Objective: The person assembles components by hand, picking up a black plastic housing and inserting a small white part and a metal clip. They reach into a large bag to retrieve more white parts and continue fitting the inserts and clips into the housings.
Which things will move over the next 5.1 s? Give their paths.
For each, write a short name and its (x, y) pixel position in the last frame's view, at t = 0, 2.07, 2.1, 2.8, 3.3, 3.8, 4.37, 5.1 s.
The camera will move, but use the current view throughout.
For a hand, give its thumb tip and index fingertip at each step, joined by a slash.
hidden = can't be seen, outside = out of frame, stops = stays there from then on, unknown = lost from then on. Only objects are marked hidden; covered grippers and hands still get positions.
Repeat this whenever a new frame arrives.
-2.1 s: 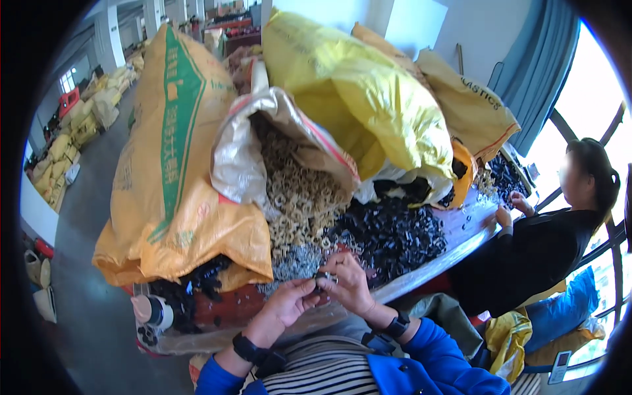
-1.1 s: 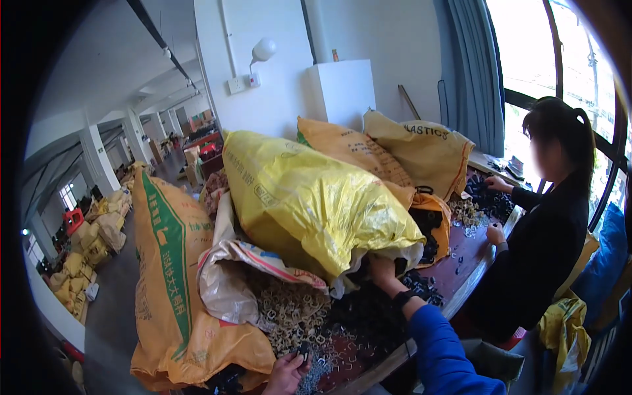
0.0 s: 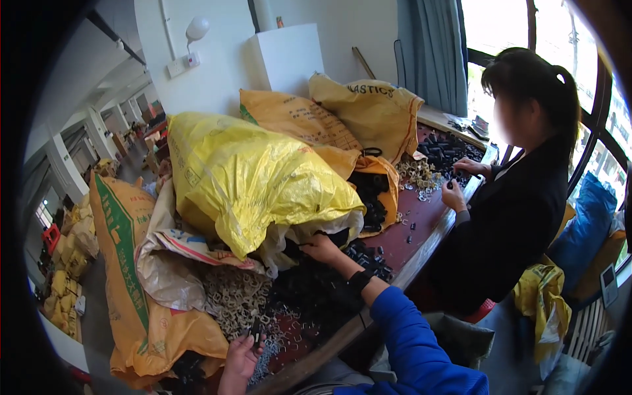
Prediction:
black plastic core with beige insert: (256, 333) (260, 349) (260, 349) (259, 353) (257, 350) hidden hidden hidden
black plastic handle housing: hidden (272, 341) (273, 343) (273, 348) (271, 349) (270, 359) (278, 357) hidden
left hand: (250, 337)/(256, 335) (264, 350)/(266, 342) (263, 351)/(266, 343) (262, 358)/(264, 349) (258, 351)/(261, 342) (261, 353)/(262, 337) (276, 364)/(273, 338) (201, 356)/(201, 349)
right hand: (305, 246)/(302, 237) (278, 344)/(267, 325) (278, 346)/(267, 327) (272, 350)/(276, 348) (273, 348)/(283, 354) (267, 372)/(247, 347) (280, 353)/(269, 347) (417, 344)/(422, 341)

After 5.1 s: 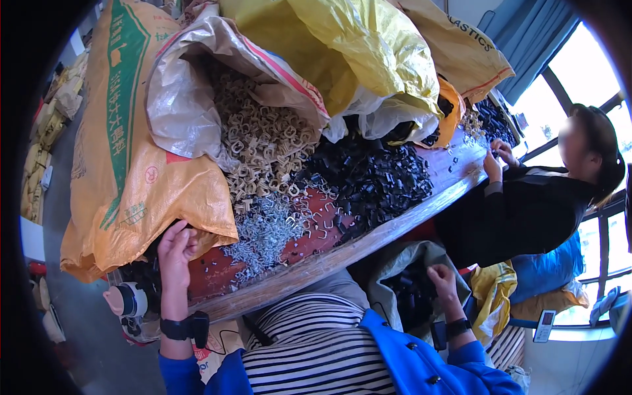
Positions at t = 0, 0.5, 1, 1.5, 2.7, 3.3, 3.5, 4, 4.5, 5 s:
black plastic tubular core: hidden hidden (208, 248) (252, 239) (265, 237) (271, 254) (267, 252) (266, 238) (288, 243) (289, 250)
small metal spring: hidden hidden hidden hidden hidden (286, 248) (282, 246) (287, 233) hidden hidden
left hand: (187, 233)/(186, 222) (187, 227)/(180, 213) (193, 236)/(202, 232) (255, 242)/(263, 232) (269, 248)/(272, 230) (284, 253)/(280, 249) (283, 250)/(278, 247) (280, 237)/(280, 235) (275, 248)/(290, 238) (286, 257)/(297, 248)
right hand: (429, 271)/(430, 270) (343, 229)/(344, 225) (313, 217)/(314, 213) (310, 214)/(310, 211) (320, 221)/(321, 218) (288, 248)/(286, 253) (287, 246)/(284, 252) (288, 237)/(286, 239) (295, 255)/(295, 251) (294, 261)/(297, 258)

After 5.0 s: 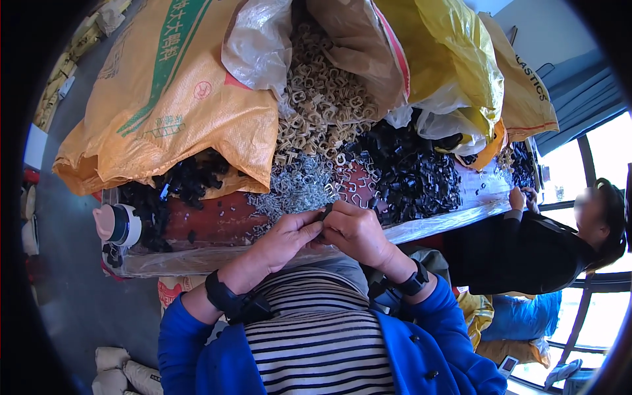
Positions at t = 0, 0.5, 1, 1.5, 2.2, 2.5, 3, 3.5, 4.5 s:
black plastic tubular core: (324, 216) (306, 203) (304, 200) (317, 196) (314, 193) (323, 198) (327, 204) (324, 204) (328, 186)
small U-shaped metal clip: hidden hidden (345, 173) (329, 188) (329, 189) (330, 195) hidden hidden hidden
left hand: (320, 223)/(331, 218) (298, 205)/(306, 204) (297, 203)/(304, 201) (306, 201)/(314, 192) (303, 198)/(314, 192) (310, 202)/(319, 198) (313, 206)/(323, 206) (315, 209)/(324, 209) (317, 192)/(327, 188)
right hand: (327, 230)/(331, 228) (349, 181)/(351, 173) (349, 176)/(355, 177) (332, 191)/(335, 195) (335, 193)/(332, 197) (332, 200)/(336, 201) (335, 208)/(338, 206) (329, 215)/(337, 210) (345, 201)/(341, 187)

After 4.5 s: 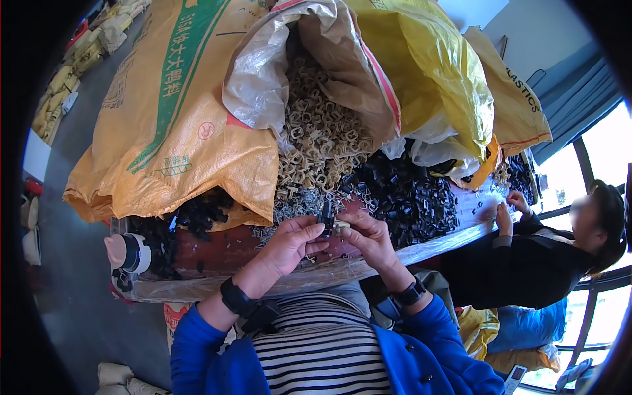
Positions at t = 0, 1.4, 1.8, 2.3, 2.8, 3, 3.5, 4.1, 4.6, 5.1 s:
black plastic tubular core: (327, 219) (326, 260) (326, 251) (327, 240) (334, 241) (332, 240) (334, 239) (332, 235) (333, 237) (329, 232)
beige plastic ring insert: (342, 227) (333, 252) (328, 245) (327, 240) (332, 243) (331, 241) (334, 240) hidden hidden hidden
left hand: (317, 226)/(326, 221) (322, 244)/(331, 254) (320, 241)/(328, 244) (317, 232)/(326, 237) (318, 235)/(329, 238) (318, 235)/(329, 238) (319, 234)/(329, 236) (320, 233)/(332, 237) (325, 237)/(335, 241) (318, 235)/(328, 236)
right hand: (343, 233)/(339, 220) (336, 259)/(326, 242) (330, 252)/(322, 237) (332, 242)/(337, 235) (339, 240)/(343, 240) (340, 237)/(342, 240) (341, 233)/(344, 237) (356, 234)/(355, 228) (337, 249)/(340, 244) (335, 245)/(334, 240)

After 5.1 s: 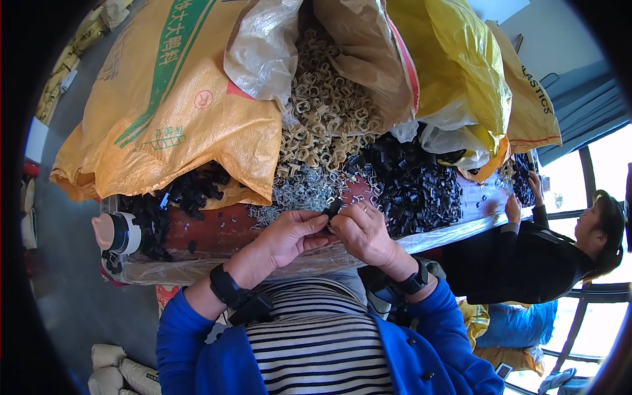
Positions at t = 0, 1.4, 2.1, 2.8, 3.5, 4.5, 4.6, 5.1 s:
black plastic tubular core: (332, 214) (327, 211) (326, 213) (337, 236) (315, 223) (327, 207) (351, 200) (371, 206)
beige plastic ring insert: hidden (352, 222) (345, 231) (337, 241) (314, 229) (325, 210) (347, 204) (367, 211)
small black plastic button: hidden hidden hidden hidden hidden (355, 200) (362, 206) (374, 213)
left hand: (319, 216)/(330, 218) (316, 216)/(326, 212) (316, 219)/(325, 212) (326, 242)/(333, 232) (306, 229)/(314, 228) (322, 210)/(326, 203) (343, 205)/(346, 198) (365, 213)/(369, 206)
right hand: (338, 228)/(337, 223) (333, 224)/(337, 215) (340, 219)/(330, 207) (348, 239)/(347, 239) (348, 199)/(350, 196) (361, 208)/(358, 204) (368, 212)/(364, 210) (372, 220)/(374, 209)

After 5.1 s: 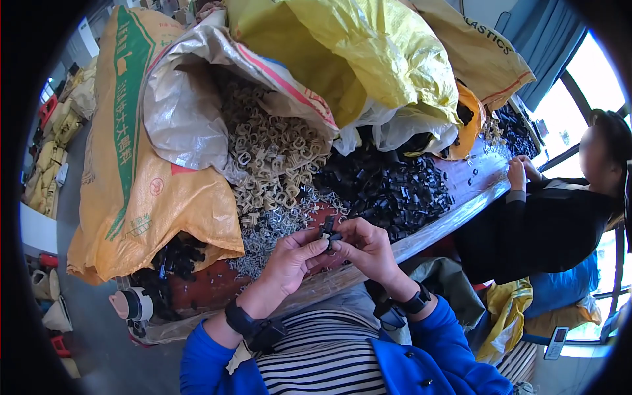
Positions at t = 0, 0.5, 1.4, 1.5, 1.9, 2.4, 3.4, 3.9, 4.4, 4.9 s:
black plastic tubular core: (328, 232) (306, 249) (301, 254) (299, 253) (304, 251) (292, 218) (277, 228) (284, 237) (284, 250) (285, 247)
beige plastic ring insert: (325, 238) hidden hidden hidden hidden hidden hidden hidden (283, 248) hidden
small black plastic button: (335, 238) (310, 251) hidden hidden hidden hidden hidden hidden hidden hidden
black plastic handle housing: hidden hidden hidden hidden hidden hidden (386, 141) (395, 166) (312, 247) (308, 253)
left hand: (322, 241)/(328, 232) (301, 254)/(309, 248) (294, 255)/(302, 248) (290, 254)/(297, 249) (296, 248)/(305, 250) (279, 221)/(290, 223) (269, 234)/(277, 222) (280, 239)/(285, 230) (283, 251)/(287, 242) (290, 249)/(294, 242)
right hand: (334, 245)/(335, 234) (310, 259)/(309, 240) (308, 263)/(305, 245) (304, 264)/(301, 244) (303, 265)/(304, 242) (315, 222)/(317, 200) (379, 146)/(392, 134) (399, 157)/(389, 156) (309, 261)/(305, 233) (307, 266)/(302, 243)

